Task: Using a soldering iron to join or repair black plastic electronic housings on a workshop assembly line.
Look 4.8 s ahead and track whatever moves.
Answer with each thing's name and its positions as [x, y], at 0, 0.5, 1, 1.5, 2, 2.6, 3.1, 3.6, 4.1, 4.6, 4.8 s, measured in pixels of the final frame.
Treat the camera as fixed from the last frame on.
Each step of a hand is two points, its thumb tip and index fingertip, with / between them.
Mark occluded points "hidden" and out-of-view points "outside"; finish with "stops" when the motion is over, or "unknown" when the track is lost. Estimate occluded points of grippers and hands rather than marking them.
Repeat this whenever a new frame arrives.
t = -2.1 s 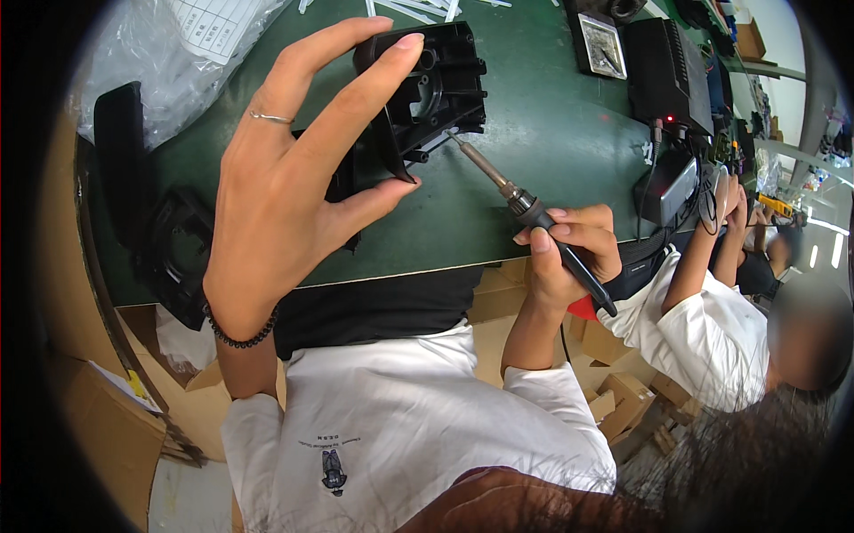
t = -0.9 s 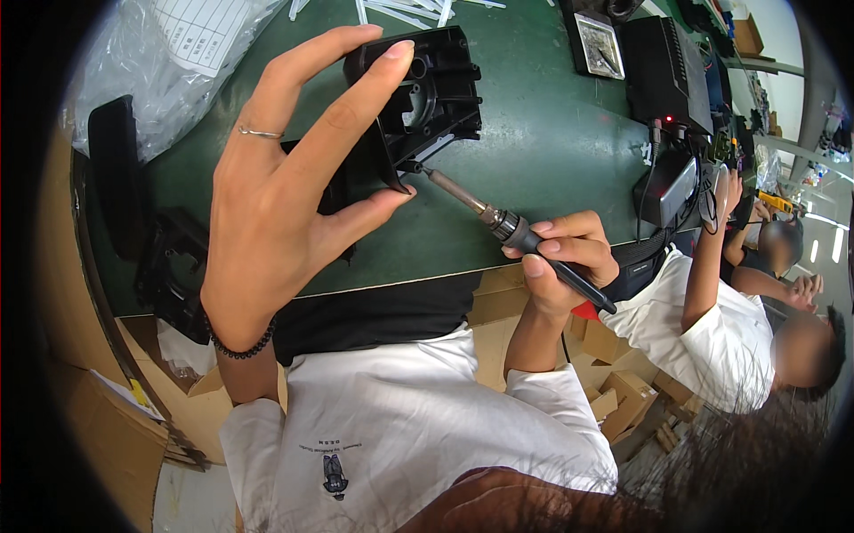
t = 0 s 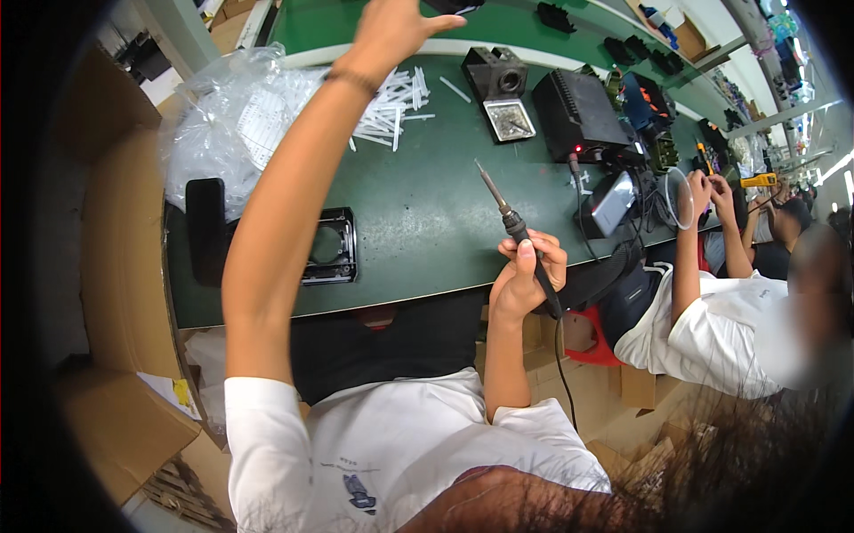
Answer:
soldering iron: [516, 228] [511, 229] [438, 260] [434, 265] [435, 266] [422, 274] [430, 272] [494, 218] [440, 247] [428, 257] [427, 267]
black plastic housing: [324, 245] [324, 250] [339, 213] [353, 216] [357, 216] [361, 216] [364, 217] [472, 1] stops
black plastic housing: [232, 247] [232, 247] [232, 247] [232, 247] [232, 247] [232, 247] [232, 247] [232, 247] [260, 246] [299, 246] [301, 235]
left hand: [454, 22]/outside [310, 292]/[311, 209] [323, 255]/[318, 176] [320, 258]/[317, 180] unknown
right hand: [524, 242]/[535, 238] [518, 243]/[537, 240] [439, 272]/[459, 262] [433, 279]/[455, 268] [435, 283]/[455, 270] [428, 292]/[440, 273] [435, 291]/[449, 271] [509, 236]/[513, 229] [448, 271]/[470, 255] [437, 275]/[459, 259] [436, 282]/[458, 267]

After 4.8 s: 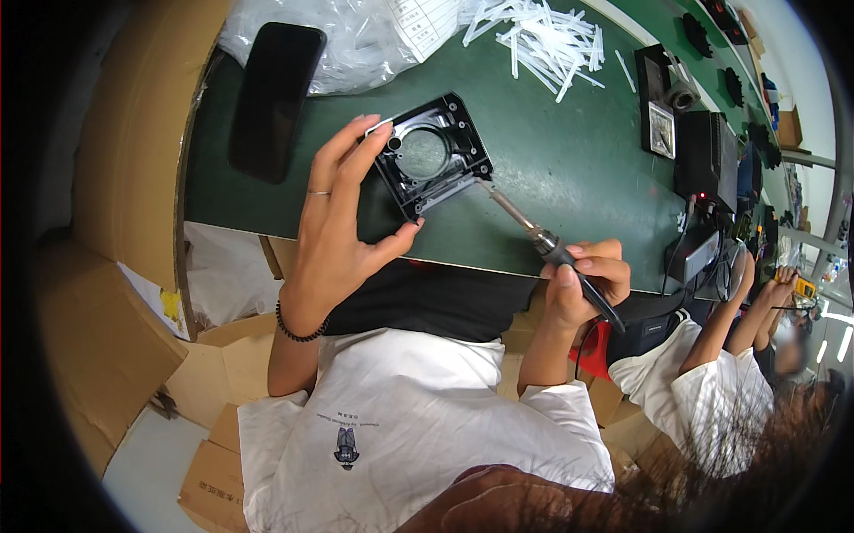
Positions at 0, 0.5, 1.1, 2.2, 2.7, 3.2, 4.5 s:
soldering iron: [551, 249] [530, 236] [524, 236] [513, 251] [647, 249] [720, 282] hidden
black plastic housing: [427, 155] [431, 152] [431, 154] [429, 152] [513, 72] outside outside
left hand: [401, 219]/[386, 121] [405, 217]/[401, 138] [408, 219]/[412, 142] [406, 215]/[400, 133] [499, 159]/[491, 33] [512, 71]/outside unknown
right hand: [559, 273]/[582, 263] [534, 262]/[560, 259] [534, 267]/[558, 264] [519, 280]/[541, 275] [627, 258]/[635, 245] [656, 262]/[664, 252] [543, 200]/[557, 176]

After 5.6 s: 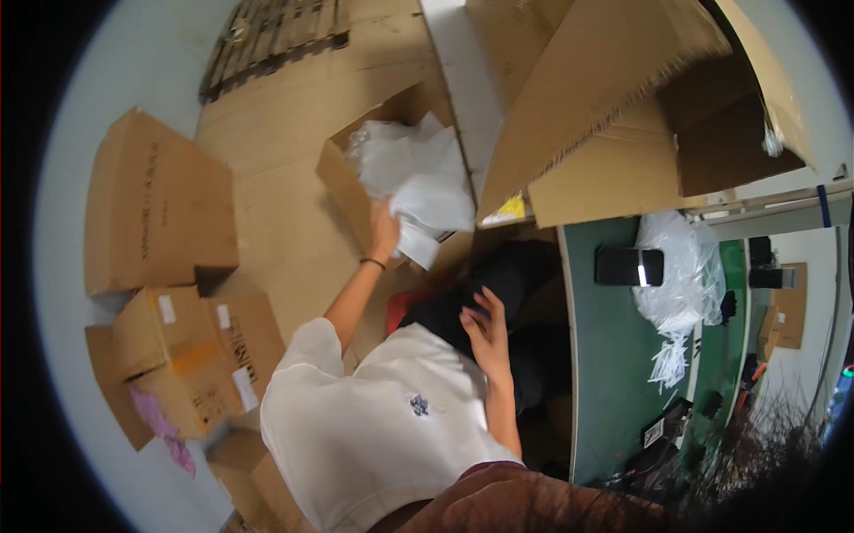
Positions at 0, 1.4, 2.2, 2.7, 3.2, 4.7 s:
black plastic housing: hidden hidden hidden [620, 337] [607, 306] [621, 344]
black plastic housing: hidden hidden hidden [648, 394] [656, 420] [656, 420]
black plastic housing: hidden hidden hidden [635, 403] [609, 436] [615, 449]
left hand: [396, 214]/[391, 196] outside [627, 106]/[633, 70] [596, 370]/[636, 353] [598, 308]/[622, 290] [602, 351]/[629, 350]
right hand: [463, 318]/[485, 290] [586, 367]/[609, 358] [609, 367]/[645, 361] [600, 397]/[647, 377] [588, 434]/[628, 436] [599, 385]/[615, 371]

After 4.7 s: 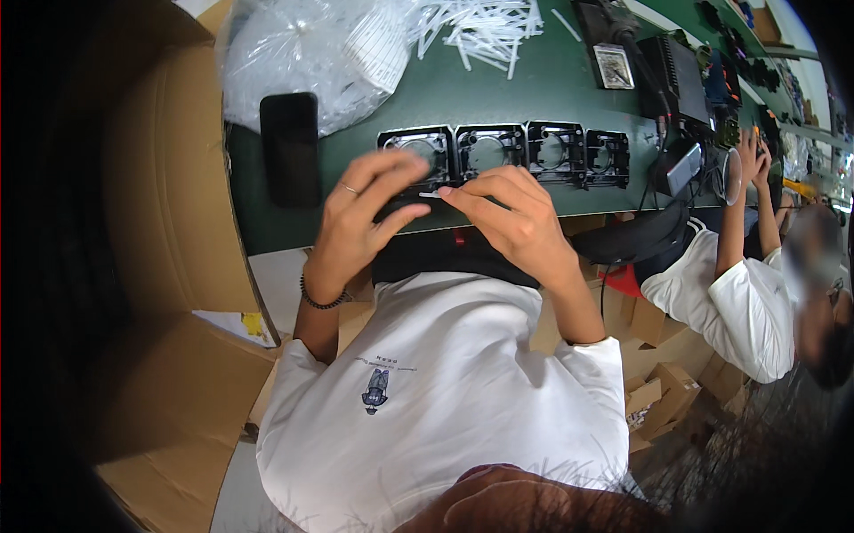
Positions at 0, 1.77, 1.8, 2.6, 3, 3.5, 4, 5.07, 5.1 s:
black plastic housing: [414, 157] [418, 167] [418, 167] [438, 164] stops
black plastic housing: [490, 153] [490, 153] [490, 153] [497, 156] [496, 156] [492, 157] [424, 150] stops
black plastic housing: [555, 152] [555, 152] [555, 152] [555, 152] [555, 152] [555, 152] [555, 152] [576, 160] [574, 159]
thin white plastic strip: hidden [460, 49] [460, 47] [493, 180] [488, 181] [488, 185] [485, 189] hidden hidden
thin white plastic strip: hidden hidden hidden hidden hidden hidden [512, 62] [559, 205] [558, 204]
left hand: [415, 203]/[418, 162] [391, 212]/[396, 144] [391, 213]/[395, 144] [449, 195]/[477, 134] [450, 197]/[476, 137] [448, 195]/[475, 137] [438, 200]/[464, 141] [516, 185]/[549, 132] [512, 185]/[547, 132]
right hand: [470, 212]/[449, 194] [461, 70]/[469, 52] [458, 58]/[468, 39] [516, 210]/[487, 189] [507, 213]/[485, 192] [519, 214]/[506, 188] [530, 73]/[515, 60] [571, 222]/[569, 209] [572, 223]/[569, 209]

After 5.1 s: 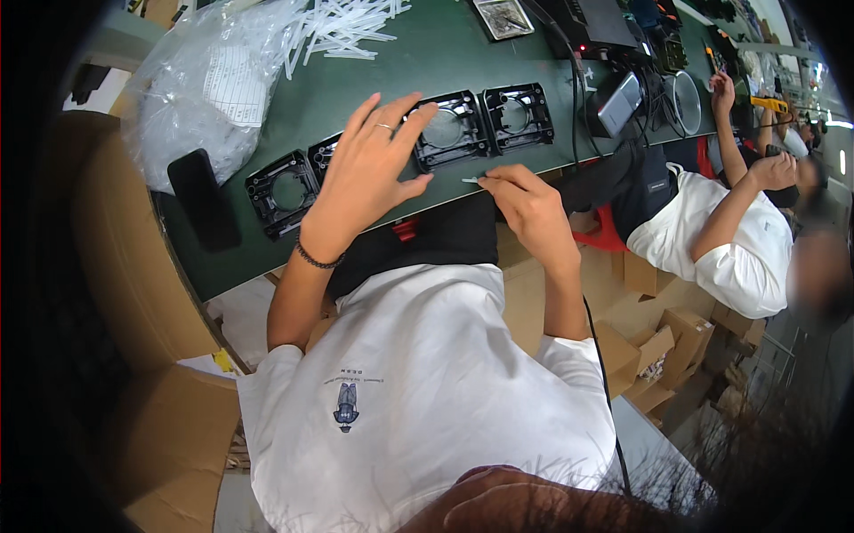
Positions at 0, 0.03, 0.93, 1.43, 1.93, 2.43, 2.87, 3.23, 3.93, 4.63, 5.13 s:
soldering iron: [536, 8] [536, 8] [536, 8] [536, 8] [536, 8] [536, 8] [536, 8] [536, 8] [536, 8] [536, 8] [542, 33]
black plastic housing: [447, 131] [444, 130] [413, 140] [415, 141] [411, 127] stops
black plastic housing: [518, 116] [518, 116] [518, 116] [518, 116] [518, 116] [517, 116] [491, 123] [485, 126] [483, 129] [486, 123] [444, 67]
thin white plastic strip: [474, 180] [473, 179] [427, 176] [423, 171] [411, 161] stops
thin white plastic strip: hidden hidden hidden hidden [388, 29] [550, 113] [532, 158] [518, 160] [487, 163] [488, 148] [471, 115]
left hand: [419, 172]/[433, 107] [415, 173]/[431, 108] [388, 187]/[403, 118] [389, 187]/[404, 116] [389, 186]/[400, 116] [487, 164]/[509, 93] [466, 153]/[495, 95] [452, 159]/[487, 96] [450, 161]/[488, 98] [454, 156]/[491, 89] [424, 108]/[438, 31]
right hand: [494, 194]/[487, 181] [496, 195]/[487, 181] [439, 192]/[416, 182] [453, 194]/[436, 168] [391, 38]/[389, 20] [533, 118]/[554, 93] [541, 166]/[540, 156] [534, 176]/[532, 162] [493, 175]/[475, 165] [505, 153]/[521, 118] [588, 68]/[576, 56]

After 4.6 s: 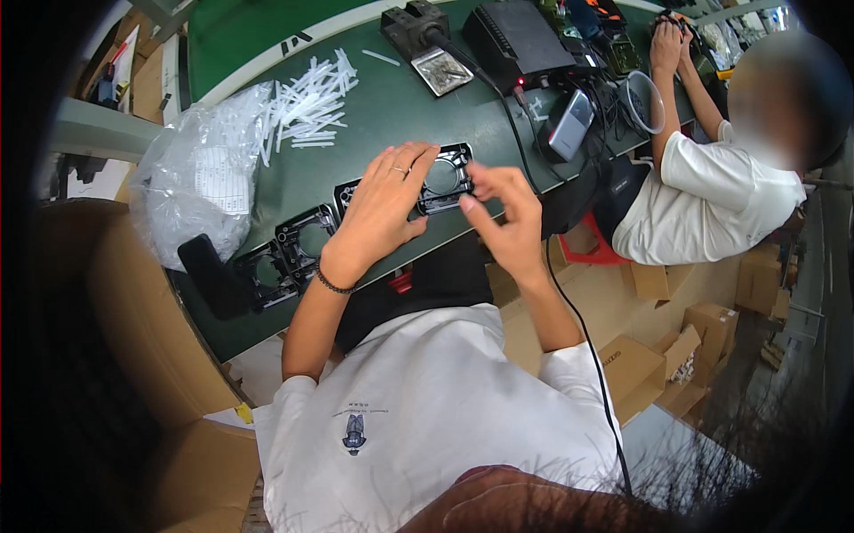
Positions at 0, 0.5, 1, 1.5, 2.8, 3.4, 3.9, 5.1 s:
soldering iron: [454, 51] [479, 76] [470, 177] [465, 178] [453, 187] [487, 158] [466, 183] [433, 203]
black plastic housing: [351, 200] [351, 200] [351, 200] [351, 200] [351, 200] [351, 200] [356, 195] [340, 175]
black plastic housing: [443, 177] [393, 135] [385, 125] [387, 125] hidden hidden hidden hidden
thin white plastic strip: [378, 226] [378, 226] [378, 226] [378, 226] [378, 226] [378, 226] [371, 214] [356, 196]
thin white plastic strip: [447, 201] [425, 174] [401, 146] [400, 144] hidden hidden hidden hidden
left hand: [420, 213]/[437, 147] [382, 176]/[378, 105] [375, 171]/[379, 98] [376, 169]/[387, 95] unknown
right hand: [460, 204]/[468, 168] [525, 102]/[513, 93] [477, 187]/[491, 181] [465, 190]/[482, 182] [462, 201]/[471, 191] [497, 174]/[508, 166] [479, 194]/[494, 187] [437, 217]/[447, 208]

